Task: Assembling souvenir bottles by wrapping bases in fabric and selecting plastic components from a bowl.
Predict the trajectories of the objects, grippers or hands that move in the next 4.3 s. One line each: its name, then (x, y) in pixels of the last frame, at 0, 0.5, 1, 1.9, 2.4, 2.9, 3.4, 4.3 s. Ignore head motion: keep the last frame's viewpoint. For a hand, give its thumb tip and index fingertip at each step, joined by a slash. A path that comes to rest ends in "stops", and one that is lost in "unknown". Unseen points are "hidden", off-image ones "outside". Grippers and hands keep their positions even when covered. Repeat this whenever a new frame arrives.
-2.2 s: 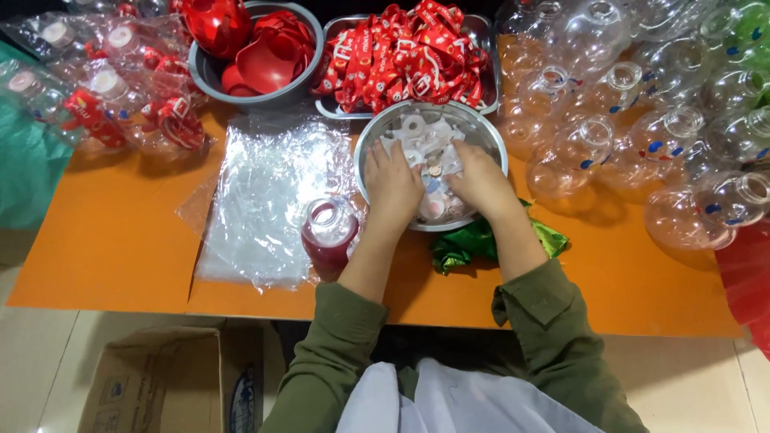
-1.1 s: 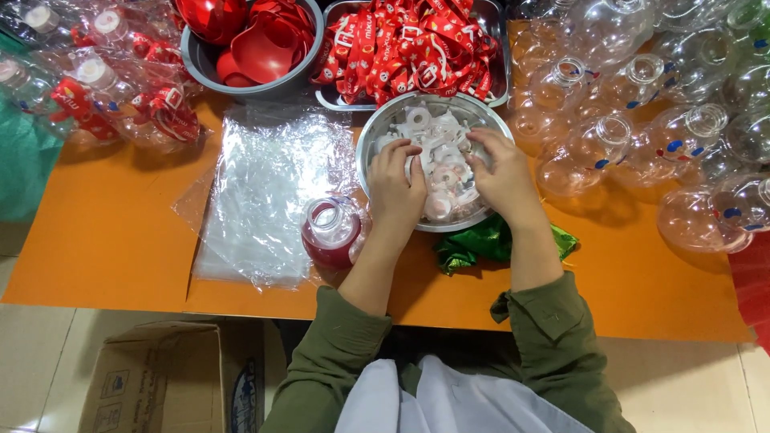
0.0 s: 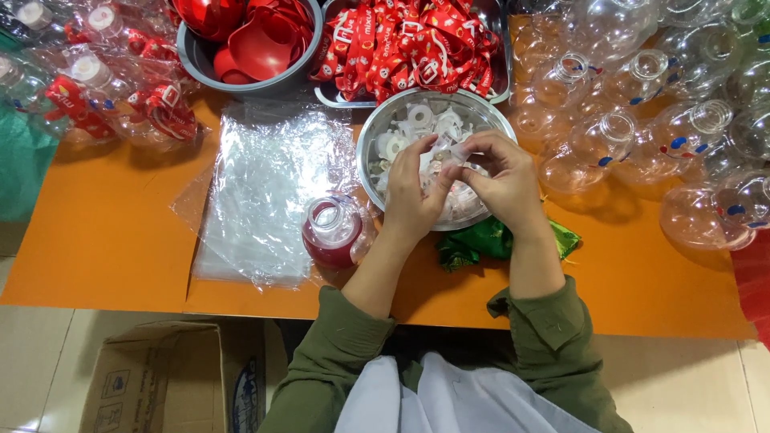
green fabric cloth: (488, 243) (488, 243) (488, 243) (488, 243) (488, 243) (488, 243) (488, 243) (504, 230)
clear plastic cap with white ring: hidden hidden hidden (443, 148) (434, 158) (425, 167) (424, 176) (430, 213)
left hand: (458, 169)/(438, 137) (432, 164)/(419, 131) (430, 164)/(421, 152) (446, 160)/(430, 135) (434, 157)/(415, 134) (432, 156)/(433, 142) (451, 167)/(430, 135) (454, 220)/(438, 179)
right hand: (449, 170)/(465, 152) (470, 148)/(467, 141) (448, 153)/(434, 116) (454, 157)/(467, 125) (484, 180)/(475, 168) (468, 181)/(472, 164) (466, 181)/(477, 150) (490, 227)/(521, 209)

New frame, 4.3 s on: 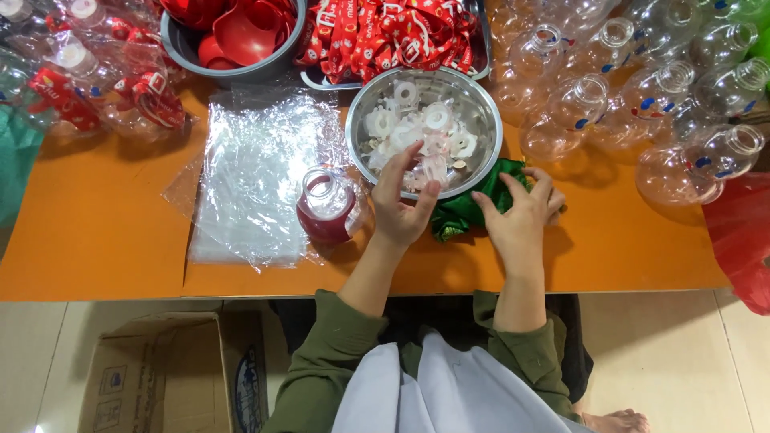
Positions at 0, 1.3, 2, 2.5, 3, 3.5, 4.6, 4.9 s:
green fabric cloth: (487, 198) (450, 219) (441, 255) (444, 254) (439, 277) (440, 262) (447, 265) (445, 255)
clear plastic cap with white ring: (415, 176) (411, 206) (415, 213) (420, 222) (436, 219) (431, 212) (444, 218) (437, 215)
left hand: (438, 180)/(420, 142) (412, 222)/(395, 190) (396, 208)/(416, 179) (395, 210)/(427, 203) (436, 229)/(450, 195) (431, 219)/(434, 183) (447, 224)/(458, 207) (439, 229)/(426, 185)
right hand: (474, 195)/(502, 177) (425, 230)/(442, 188) (452, 226)/(449, 222) (438, 235)/(425, 233) (445, 229)/(442, 226) (428, 232)/(434, 223) (451, 220)/(449, 213) (445, 227)/(451, 225)

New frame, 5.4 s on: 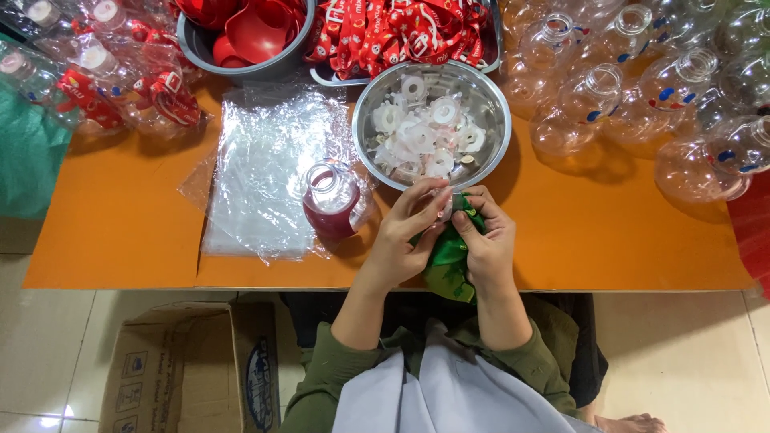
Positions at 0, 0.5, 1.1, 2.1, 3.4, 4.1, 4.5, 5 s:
green fabric cloth: (450, 255) (448, 256) (445, 254) (455, 238) (451, 259) stops
clear plastic cap with white ring: (444, 207) (442, 207) (435, 203) (425, 200) (434, 210) (425, 213) stops
left hand: (448, 220)/(452, 189) (448, 221)/(445, 183) (437, 217)/(435, 184) (423, 210)/(425, 179) (428, 222)/(440, 185) (431, 218)/(439, 196) (423, 215)/(440, 187) (440, 224)/(428, 174)
right hand: (455, 208)/(453, 206) (451, 213)/(452, 209) (443, 220)/(443, 215) (476, 214)/(471, 207) (453, 210)/(451, 208) (446, 216)/(439, 227) (446, 217)/(440, 231) (440, 214)/(439, 222)

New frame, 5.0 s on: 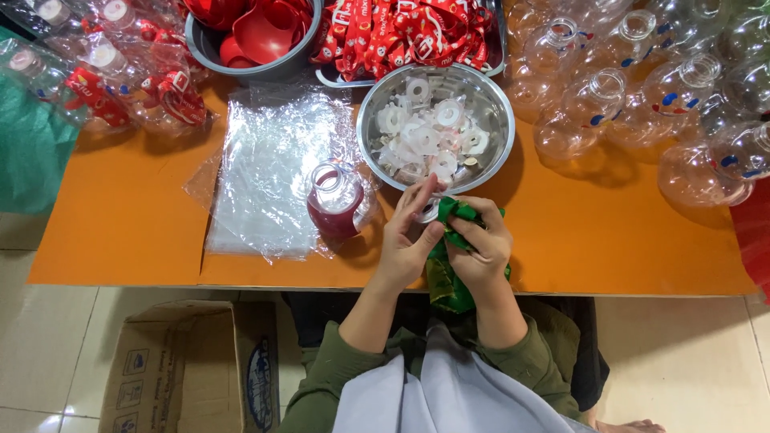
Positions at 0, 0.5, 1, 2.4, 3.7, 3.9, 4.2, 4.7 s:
clear plastic cap with white ring: (430, 210) (431, 221) (433, 222) (434, 220) (433, 211) (431, 211) (440, 223) (420, 223)
left hand: (445, 224)/(433, 175) (431, 233)/(446, 178) (430, 226)/(412, 162) (440, 237)/(416, 185) (432, 227)/(415, 187) (432, 230)/(421, 190) (438, 244)/(442, 200) (399, 212)/(422, 177)
right hand: (445, 214)/(443, 223) (456, 218)/(449, 227) (456, 215)/(449, 220) (452, 219)/(453, 231) (450, 215)/(451, 218) (450, 218)/(447, 222) (447, 225)/(450, 215) (443, 242)/(452, 226)

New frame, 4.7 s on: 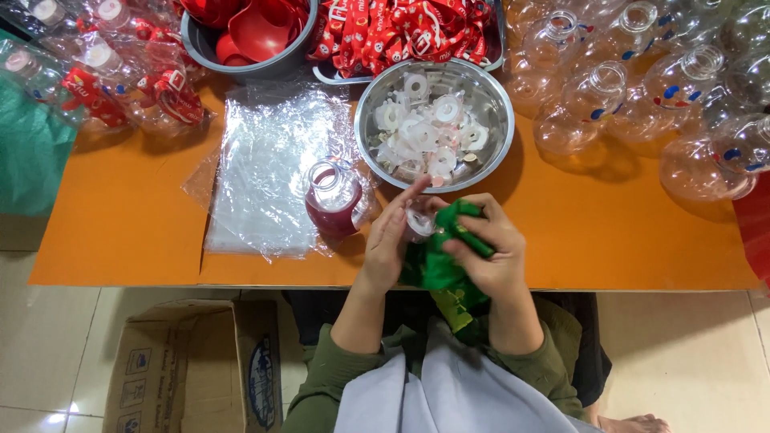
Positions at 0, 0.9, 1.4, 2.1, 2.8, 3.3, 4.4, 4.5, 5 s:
green fabric cloth: (448, 259) (437, 258) (433, 261) (443, 266) (435, 266) (469, 248) (473, 218) (474, 221) (466, 228)
clear plastic cap with white ring: (420, 221) (409, 215) (410, 217) (426, 217) (417, 224) (409, 214) (401, 193) stops
left hand: (399, 210)/(421, 175) (392, 200)/(420, 193) (393, 197)/(419, 209) (412, 204)/(434, 192) (400, 199)/(430, 210) (382, 200)/(417, 199) (374, 195)/(394, 165) (376, 196)/(395, 165) (388, 195)/(384, 158)
right hand: (443, 240)/(452, 224) (425, 227)/(423, 235) (437, 225)/(419, 226) (439, 221)/(428, 223) (425, 248)/(416, 252) (505, 202)/(494, 202) (451, 227)/(451, 212) (463, 223)/(463, 222) (462, 198)/(462, 192)

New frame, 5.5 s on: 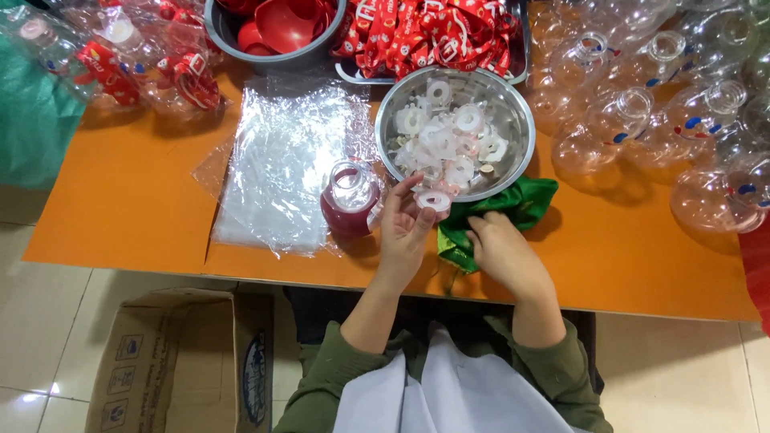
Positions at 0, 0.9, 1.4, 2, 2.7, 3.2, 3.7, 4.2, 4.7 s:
clear plastic cap with white ring: (433, 202) (451, 180) (440, 92) (452, 125) (475, 126) (465, 132) stops
left hand: (429, 207)/(418, 174) (452, 193)/(452, 178) (428, 92)/(440, 99) (428, 110)/(455, 130) (481, 151)/(470, 124) (463, 148)/(455, 147) (462, 148)/(459, 141) stops
right hand: (467, 236)/(466, 224) (483, 164)/(485, 168) (475, 152)/(480, 159) (473, 132)/(483, 126) (485, 117)/(477, 126) (462, 136)/(493, 115) (468, 138)/(471, 117) (475, 131)/(471, 116) (475, 136)/(470, 117)

